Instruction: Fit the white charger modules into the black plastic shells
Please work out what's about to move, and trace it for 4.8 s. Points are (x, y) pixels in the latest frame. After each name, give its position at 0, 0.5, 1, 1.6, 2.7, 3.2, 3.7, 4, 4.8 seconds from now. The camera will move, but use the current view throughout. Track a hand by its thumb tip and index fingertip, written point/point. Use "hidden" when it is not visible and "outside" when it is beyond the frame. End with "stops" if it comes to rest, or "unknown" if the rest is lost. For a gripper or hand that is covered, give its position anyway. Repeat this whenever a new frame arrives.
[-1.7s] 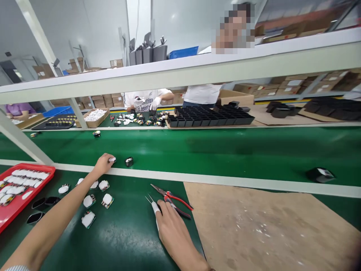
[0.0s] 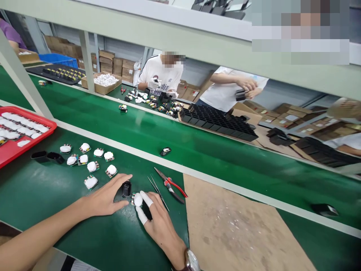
white charger module: (137, 199) (128, 192) (125, 198) (125, 195) (133, 195) (128, 195) (125, 194) (127, 196) (125, 200)
black plastic shell: (126, 190) (123, 193) (124, 197) (124, 197) (125, 196) (126, 199) (125, 199) (125, 200) (121, 201)
left hand: (124, 199)/(132, 177) (125, 206)/(130, 180) (126, 204)/(131, 191) (126, 201)/(133, 191) (129, 203)/(134, 192) (130, 204)/(134, 193) (129, 207)/(133, 194) (130, 208)/(134, 195) (127, 209)/(133, 196)
right hand: (143, 206)/(139, 192) (141, 202)/(137, 190) (138, 209)/(134, 192) (138, 205)/(131, 189) (144, 205)/(133, 199) (143, 206)/(133, 189) (143, 206)/(131, 187) (141, 205)/(131, 194) (131, 210)/(128, 202)

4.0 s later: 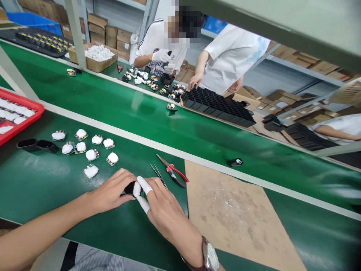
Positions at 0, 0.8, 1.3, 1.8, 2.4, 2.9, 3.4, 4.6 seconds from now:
white charger module: (136, 189) (132, 190) (133, 190) (131, 188) (134, 190) (137, 192) (133, 188) (149, 189)
left hand: (135, 196)/(139, 184) (131, 197)/(137, 184) (132, 196)/(139, 183) (132, 197)/(138, 184) (138, 205)/(136, 178) (134, 201)/(136, 183) (130, 192)/(133, 183) (137, 201)/(136, 177)
right hand: (148, 194)/(137, 184) (138, 199)/(134, 191) (140, 195)/(136, 194) (138, 199)/(132, 193) (138, 200)/(130, 196) (138, 197)/(135, 194) (138, 193)/(133, 194) (158, 195)/(154, 195)

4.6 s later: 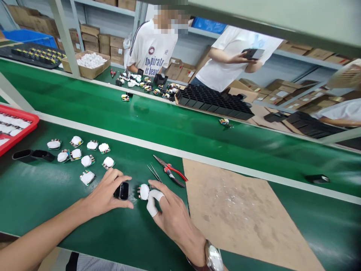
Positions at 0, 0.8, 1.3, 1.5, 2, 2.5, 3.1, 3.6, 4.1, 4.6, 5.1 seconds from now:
metal tweezers: (156, 175) (156, 175) (156, 175) (156, 175) (156, 175) (156, 175) (156, 175) (156, 175) (156, 175) (156, 175) (146, 191)
white charger module: (144, 192) (126, 202) (114, 200) (112, 198) (116, 196) (117, 194) (127, 187) (132, 187) (129, 185) (119, 186) (121, 190)
black plastic shell: (122, 191) (117, 198) (113, 197) (112, 197) (112, 197) (115, 196) (122, 190) (127, 190) (124, 188) (115, 189) (117, 192)
left hand: (133, 205)/(132, 180) (128, 206)/(132, 187) (128, 200)/(131, 187) (128, 201)/(131, 187) (128, 201)/(132, 188) (127, 200)/(134, 187) (125, 195)/(127, 200) (126, 196)/(128, 199) (126, 196)/(128, 199) (124, 196)/(126, 200) (124, 197)/(128, 188)
right hand: (153, 197)/(149, 198) (144, 211)/(141, 201) (139, 211)/(132, 203) (138, 211)/(131, 201) (141, 210)/(131, 201) (133, 202)/(127, 193) (135, 202)/(130, 190) (136, 201)/(130, 188) (137, 199)/(130, 189) (136, 199)/(128, 188) (153, 195)/(146, 190)

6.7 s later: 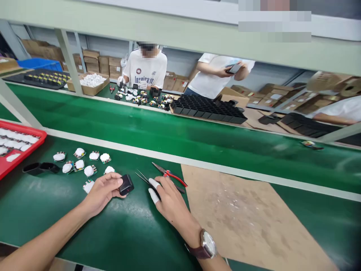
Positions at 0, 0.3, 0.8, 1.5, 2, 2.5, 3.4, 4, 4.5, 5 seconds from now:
metal tweezers: (147, 181) (146, 179) (148, 178) (152, 177) (152, 177) (152, 177) (152, 177) (152, 177) (152, 177) (153, 172)
white charger module: (129, 159) (129, 145) (218, 162) stops
black plastic shell: (126, 184) (127, 146) (216, 163) stops
black plastic shell: (50, 167) (50, 167) (46, 168) (39, 170) (86, 196) (115, 196) (114, 199) (112, 203) (115, 200) (110, 131)
white charger module: (109, 171) (109, 171) (109, 171) (109, 171) (127, 187) (139, 190) (115, 200) (109, 199) (116, 191) (126, 165)
left hand: (123, 182)/(123, 182) (122, 150)/(121, 148) (89, 146)/(89, 135) (47, 171)/(50, 165) (90, 201)/(99, 185) (118, 208)/(123, 184) (120, 203)/(126, 187) (121, 208)/(126, 188) (122, 204)/(123, 206) (115, 133)/(114, 135)
right hand: (155, 188)/(149, 181) (162, 194)/(151, 192) unknown

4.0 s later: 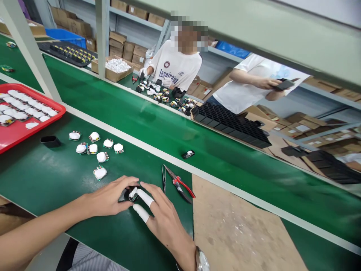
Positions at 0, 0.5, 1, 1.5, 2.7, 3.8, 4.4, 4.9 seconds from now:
black plastic shell: (126, 195) (131, 193) (141, 121) (173, 141) stops
black plastic shell: (50, 141) (50, 141) (50, 141) hidden (134, 183) (132, 187) (131, 189) (134, 188)
white charger module: (133, 193) (142, 188) (159, 163) (174, 140) stops
white charger module: (100, 172) (100, 172) (100, 172) (100, 172) (154, 190) (140, 192) stops
left hand: (130, 201)/(139, 182) (132, 197)/(133, 200) (135, 124)/(133, 126) (69, 143)/(69, 130) (132, 190)/(141, 175) (129, 194)/(141, 173) stops
right hand: (141, 204)/(136, 188) (141, 200)/(136, 188) (174, 191)/(163, 179) (149, 191)/(144, 184) (160, 195)/(159, 184) (146, 199)/(141, 188) (145, 199)/(140, 189) (147, 199)/(143, 190)

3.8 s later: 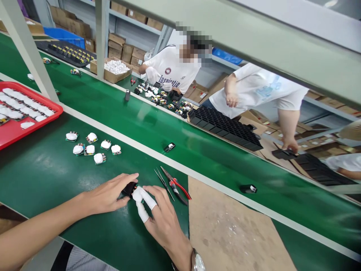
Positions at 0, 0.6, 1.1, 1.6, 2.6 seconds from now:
left hand: (126, 196)/(139, 175) (126, 197)/(138, 176) (127, 196)/(138, 176) (129, 202)/(140, 178) (130, 195)/(130, 199)
right hand: (143, 202)/(138, 190) (142, 201)/(137, 191) (144, 201)/(140, 192) (140, 204)/(139, 189) (145, 196)/(143, 182)

